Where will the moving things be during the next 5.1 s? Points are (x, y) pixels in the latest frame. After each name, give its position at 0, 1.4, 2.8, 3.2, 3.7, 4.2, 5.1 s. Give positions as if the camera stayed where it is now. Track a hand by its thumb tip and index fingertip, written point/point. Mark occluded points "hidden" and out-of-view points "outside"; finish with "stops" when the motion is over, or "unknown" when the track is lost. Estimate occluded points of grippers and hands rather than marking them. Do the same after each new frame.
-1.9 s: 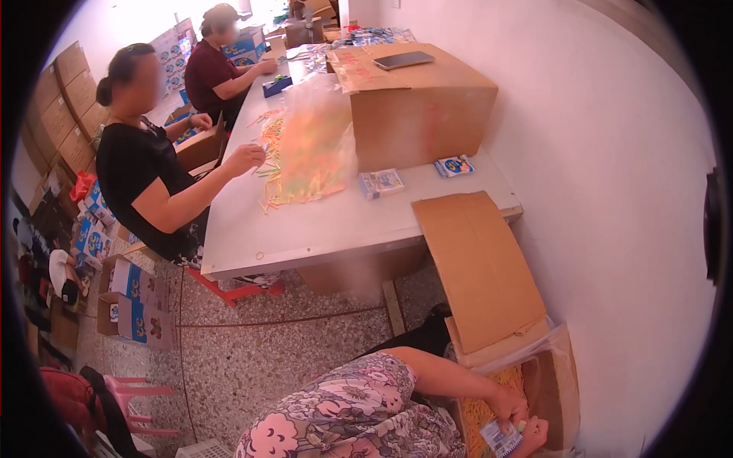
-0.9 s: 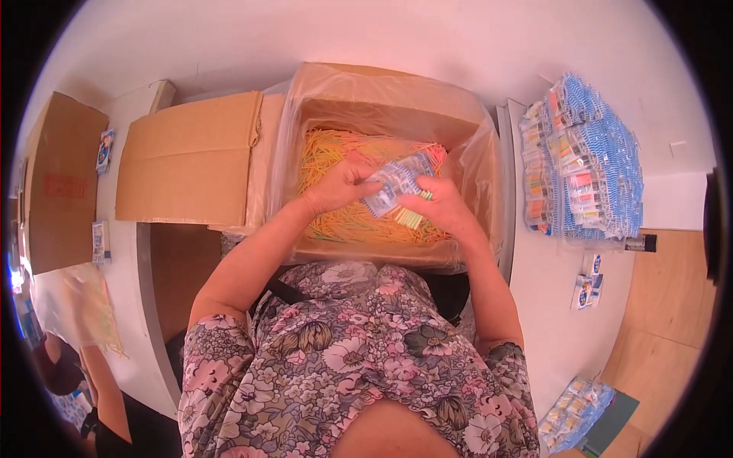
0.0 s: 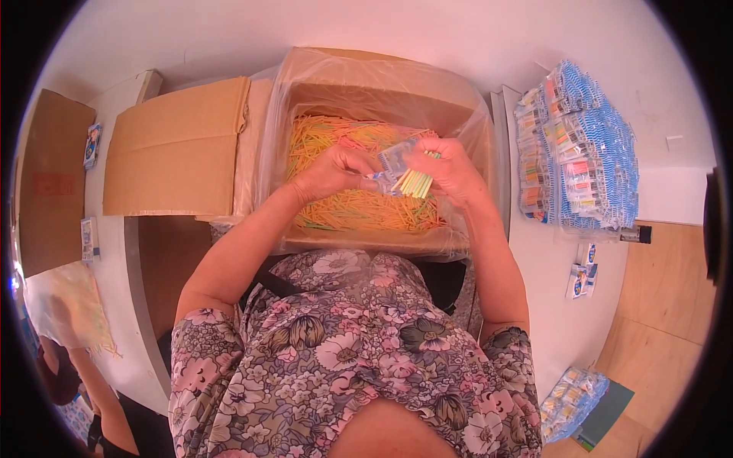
small blue and white packet: (393, 167) (401, 177) (575, 284) stops
small blue and white packet: hidden hidden (411, 144) (391, 108) (301, 76) (305, 74) (325, 89)
left hand: (373, 188)/(380, 182) (366, 184)/(371, 183) (410, 153)/(416, 148) (381, 116)/(385, 109) (308, 82)/(309, 73) (306, 78)/(305, 69) (323, 90)/(327, 82)
right hand: (406, 157)/(416, 168) (392, 191)/(401, 163) (454, 178)/(462, 157) (420, 153)/(421, 143) (316, 153)/(313, 144) (301, 136)/(292, 127) (369, 116)/(371, 129)

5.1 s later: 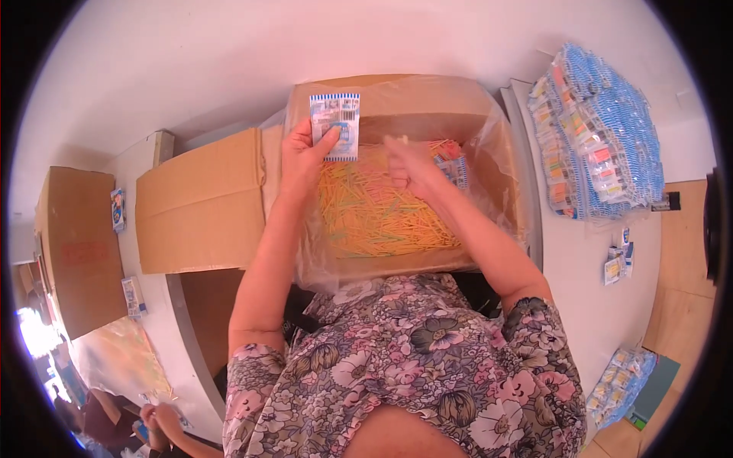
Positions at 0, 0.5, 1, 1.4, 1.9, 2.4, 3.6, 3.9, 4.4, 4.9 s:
small blue and white packet: (336, 126) (444, 184) (440, 193) (440, 182) (462, 221) (465, 225) (451, 193) (455, 196) stops
bunch of thin colored sticks: (402, 143) (495, 166) (501, 176) (492, 176) (474, 183) (482, 192) (479, 232) (488, 198) (480, 179) (480, 183)
left hand: (334, 128)/(336, 119) (430, 176)/(434, 179) (429, 187)/(436, 186) (436, 186)/(440, 187) (451, 222)/(460, 217) (453, 223)/(459, 218) (439, 197)/(444, 192) stops
right hand: (385, 141)/(390, 153) (506, 134)/(483, 130) (505, 146)/(499, 156) (503, 141)/(490, 153) (465, 166)/(452, 170) (457, 182)/(448, 181) (465, 215)/(479, 220) (476, 171)/(486, 185) (468, 154)/(479, 165) (469, 156)/(480, 169)

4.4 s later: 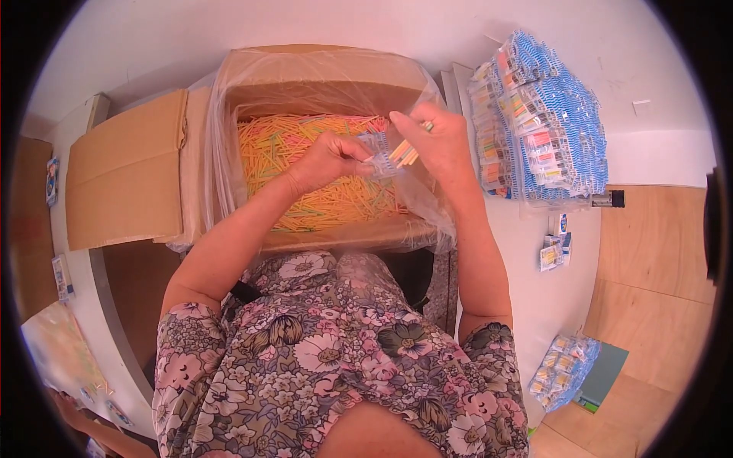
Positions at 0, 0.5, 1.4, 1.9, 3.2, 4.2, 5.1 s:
small blue and white packet: (379, 164) (380, 165) (422, 205) (563, 249) (547, 252) stops
small blue and white packet: hidden hidden hidden hidden (276, 74) (269, 72) (323, 129)
bunch of thin colored sticks: hidden hidden hidden hidden hidden (306, 121) (369, 111)
left hand: (368, 174)/(373, 167) (367, 174)/(374, 167) (356, 172)/(359, 172) (349, 151)/(346, 137) (267, 73)/(276, 70) (259, 70)/(269, 67) (309, 118)/(319, 117)
right hand: (397, 122)/(409, 135) (398, 125)/(409, 140) (449, 213)/(458, 196) (558, 252)/(571, 252) (269, 179)/(287, 160) (294, 126)/(294, 126) (349, 100)/(337, 107)

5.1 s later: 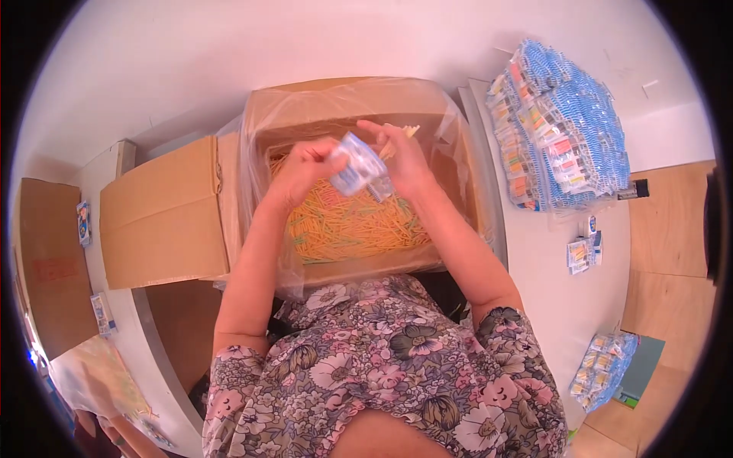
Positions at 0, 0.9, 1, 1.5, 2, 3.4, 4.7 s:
small blue and white packet: (356, 164) (405, 224) (407, 227) (384, 197) (387, 197) (395, 185) (581, 255)
bunch of thin colored sticks: (397, 140) (417, 187) (419, 193) (419, 240) (427, 241) hidden hidden
left hand: (342, 155)/(350, 152) (404, 220)/(406, 217) (405, 224)/(406, 221) (387, 197)/(391, 198) (387, 198)/(390, 198) (392, 192)/(397, 191) (377, 174)/(375, 158)
right hand: (376, 131)/(366, 139) (402, 180)/(400, 172) (398, 185)/(405, 185) (409, 216)/(416, 216) (416, 224)/(424, 224) (420, 185)/(419, 174) (587, 254)/(598, 247)

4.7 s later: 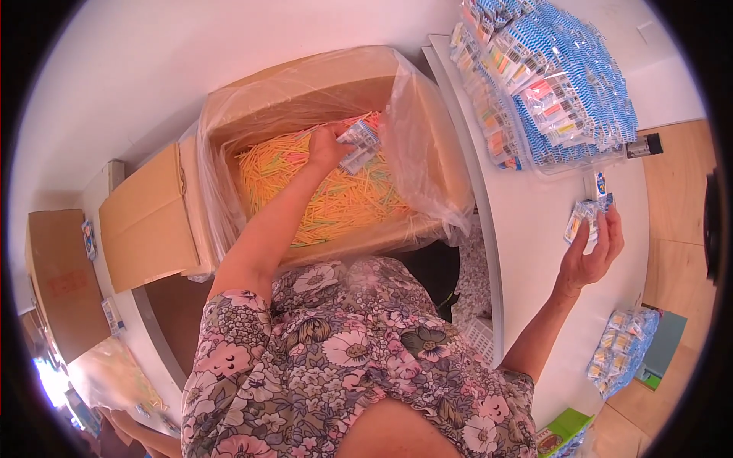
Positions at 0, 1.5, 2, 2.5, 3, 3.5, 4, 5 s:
small blue and white packet: (359, 137) (362, 131) (269, 101) (250, 94) (244, 96) (247, 96) (298, 117) (390, 208)
bunch of thin colored sticks: hidden hidden hidden hidden hidden (299, 131) (360, 125) (379, 176)
left hand: (351, 151)/(347, 134) (349, 133)/(345, 131) (255, 112)/(261, 105) (234, 102)/(243, 96) (229, 102)/(239, 95) (230, 102)/(239, 96) (280, 120)/(291, 116) (377, 202)/(381, 198)
right hand: (589, 220)/(601, 210) (445, 175)/(451, 157) (307, 183)/(312, 177) (292, 196)/(298, 192) (294, 173)/(296, 179) (288, 133)/(288, 133) (348, 96)/(354, 120) (393, 155)/(373, 131)

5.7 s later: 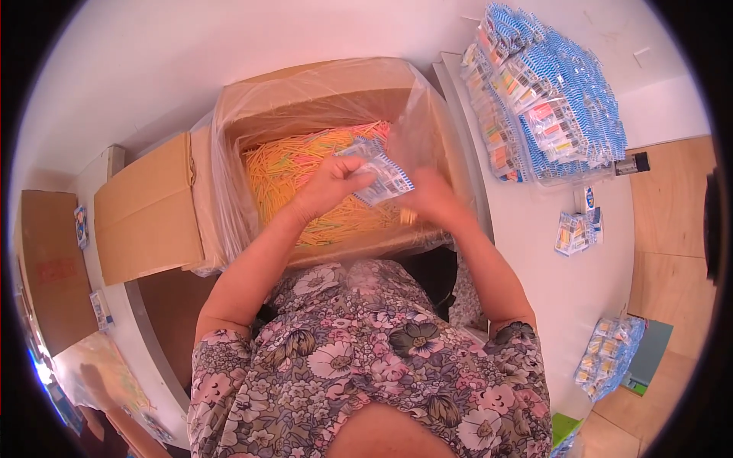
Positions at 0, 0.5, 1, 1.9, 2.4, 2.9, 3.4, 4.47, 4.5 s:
small blue and white packet: (383, 180) (385, 170) (381, 165) (577, 232) (568, 231) stops
small blue and white packet: hidden hidden hidden hidden (363, 151) (337, 111) (272, 88) (327, 166) (328, 167)
bunch of thin colored sticks: (409, 212) (423, 169) hidden hidden hidden hidden hidden hidden hidden
left hand: (374, 181)/(382, 178) (373, 179)/(378, 170) (375, 175)/(383, 168) (354, 164)/(352, 147) (356, 160)/(356, 145) (327, 123)/(335, 117) (265, 101)/(268, 98) (310, 174)/(317, 170) (310, 173)/(316, 169)
right hand: (395, 188)/(406, 191) (411, 142)/(428, 161) (380, 131)/(398, 139) (577, 235)/(585, 226) (583, 233)/(595, 227) (345, 107)/(350, 109) (313, 163)/(314, 161) (308, 141)/(309, 143) (307, 141)/(307, 143)

